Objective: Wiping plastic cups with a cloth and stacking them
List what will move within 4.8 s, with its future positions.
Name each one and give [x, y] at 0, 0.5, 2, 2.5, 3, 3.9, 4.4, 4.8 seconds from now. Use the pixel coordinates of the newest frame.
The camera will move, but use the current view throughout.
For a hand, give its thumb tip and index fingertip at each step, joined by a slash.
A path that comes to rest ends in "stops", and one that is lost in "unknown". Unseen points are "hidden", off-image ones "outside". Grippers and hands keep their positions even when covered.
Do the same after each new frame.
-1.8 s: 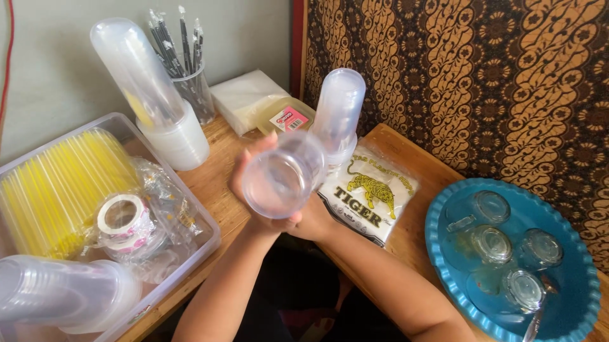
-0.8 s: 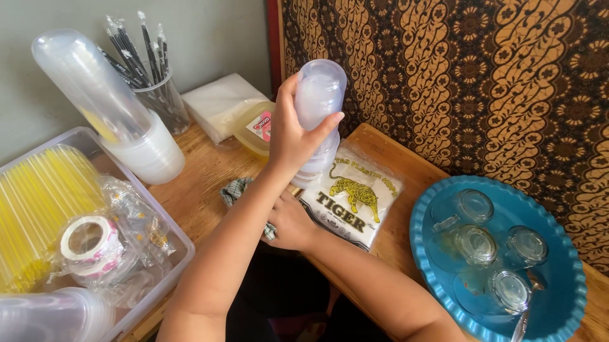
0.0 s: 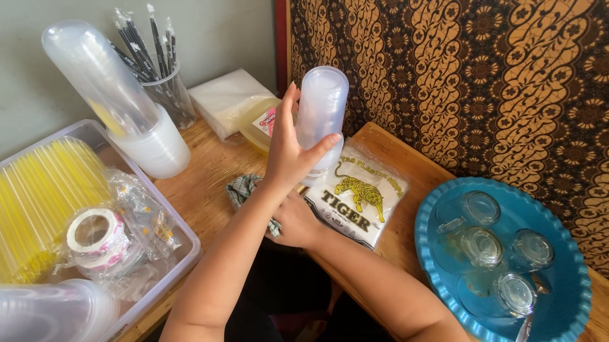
clear plastic cup: [24, 314] [24, 314] [24, 314] [24, 314] [2, 306] [95, 317] [255, 160] [243, 164]
green checkered cloth: [249, 198] [249, 199] [252, 206] [250, 207] [252, 206] [252, 208] [270, 219] [275, 207]
left hand: [336, 138]/[291, 85] [328, 171]/[296, 105] [248, 271]/[241, 236] outside [45, 301]/outside [155, 327]/outside [261, 165]/[215, 138] [215, 159]/[224, 151]
right hand: [261, 227]/[252, 205] [258, 229]/[256, 210] [257, 230]/[247, 208] [263, 229]/[246, 210] [263, 229]/[247, 210] [262, 230]/[247, 210] [256, 221]/[251, 199] [271, 215]/[265, 200]

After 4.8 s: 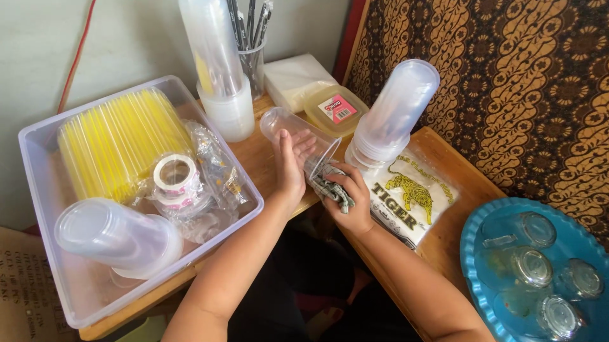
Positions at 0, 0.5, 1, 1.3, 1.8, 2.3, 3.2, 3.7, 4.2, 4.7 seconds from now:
clear plastic cup: [299, 143] [289, 146] [308, 149] [315, 148] [327, 157] [330, 157] [334, 156] [327, 160] [332, 164] [324, 165]
green checkered cloth: [332, 185] [336, 184] [321, 179] [318, 175] [321, 178] [325, 169] [329, 162] [329, 175] [323, 164] [323, 175]
left hand: [281, 132]/[286, 127] [265, 137]/[293, 133] [291, 136]/[325, 136] [284, 138]/[308, 125] [304, 139]/[345, 148] [329, 134]/[340, 144] [324, 136]/[327, 131] [315, 143]/[330, 138] [329, 139]/[322, 135] [312, 140]/[326, 139]
right hand: [326, 193]/[325, 177] [340, 195]/[336, 181] [319, 202]/[322, 177] [313, 203]/[310, 167] [309, 218]/[324, 154] [306, 208]/[314, 159] [312, 196]/[318, 155] [307, 208]/[315, 155] [316, 203]/[315, 165] [309, 204]/[317, 156]

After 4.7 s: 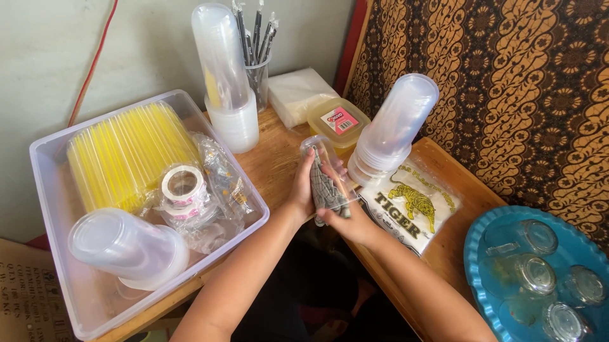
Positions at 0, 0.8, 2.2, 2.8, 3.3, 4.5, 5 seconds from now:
clear plastic cup: [326, 175] [330, 173] [329, 173] [329, 171] [326, 171] [303, 158] [308, 162]
green checkered cloth: [325, 184] [325, 179] [332, 185] [334, 183] [322, 185] [362, 195] [340, 177]
left hand: [314, 150]/[327, 150] [308, 151]/[324, 150] [321, 153]/[315, 150] [309, 152]/[337, 148] [314, 154]/[324, 146] [287, 144]/[290, 142] [304, 151]/[309, 145]
right hand: [312, 213]/[319, 166] [313, 215]/[316, 171] [319, 211]/[330, 163] [333, 200]/[326, 169] [315, 215]/[317, 173] [363, 209]/[353, 176] [344, 205]/[336, 173]

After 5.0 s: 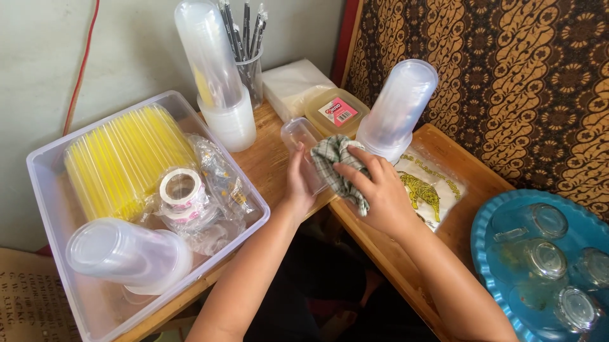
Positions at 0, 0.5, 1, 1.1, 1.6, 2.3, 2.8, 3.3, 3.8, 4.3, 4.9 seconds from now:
clear plastic cup: [307, 155] [313, 153] [317, 148] [316, 148] [318, 149] [312, 152] [320, 150] [314, 152] [321, 148] [317, 150] [324, 146]
green checkered cloth: [340, 169] [355, 174] [337, 173] [338, 171] [354, 170] [352, 171] [344, 177] [352, 171] [349, 177] [342, 173] [339, 183]
left hand: [302, 144]/[307, 137] [283, 144]/[312, 127] [313, 146]/[324, 137] [311, 145]/[326, 139] [300, 149]/[320, 136] [292, 154]/[319, 135] [316, 153]/[338, 143] [300, 154]/[324, 132] [301, 143]/[324, 135] [314, 147]/[328, 140] [304, 141]/[328, 135]
right hand: [345, 197]/[335, 166] [345, 179]/[352, 164] [343, 191]/[337, 184] [342, 191]/[340, 180] [347, 185]/[354, 173] [342, 191]/[349, 172] [347, 193]/[349, 192] [343, 191]/[350, 172] [350, 203]/[351, 185] [338, 190]/[341, 178] [338, 207]/[340, 195]

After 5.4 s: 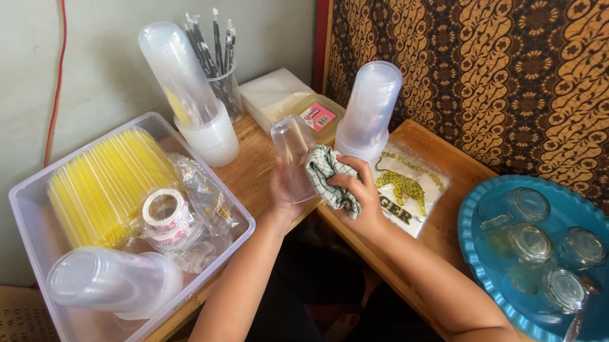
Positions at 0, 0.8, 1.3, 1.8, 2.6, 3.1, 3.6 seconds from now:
clear plastic cup: [299, 158] [300, 158] [308, 154] [302, 157] [311, 165] [332, 177] [327, 187]
green checkered cloth: [332, 180] [333, 177] [320, 187] [326, 188] [337, 174] [356, 163] [344, 174]
left hand: [277, 157]/[309, 143] [282, 154]/[308, 149] [295, 152]/[318, 148] [291, 158]/[314, 154] [325, 175]/[323, 142] [347, 205]/[327, 158] [346, 215]/[337, 171]
right hand: [323, 197]/[329, 180] [327, 194]/[333, 178] [324, 212]/[326, 197] [324, 207]/[325, 191] [333, 205]/[331, 165] [349, 185]/[354, 150] [346, 194]/[340, 182]

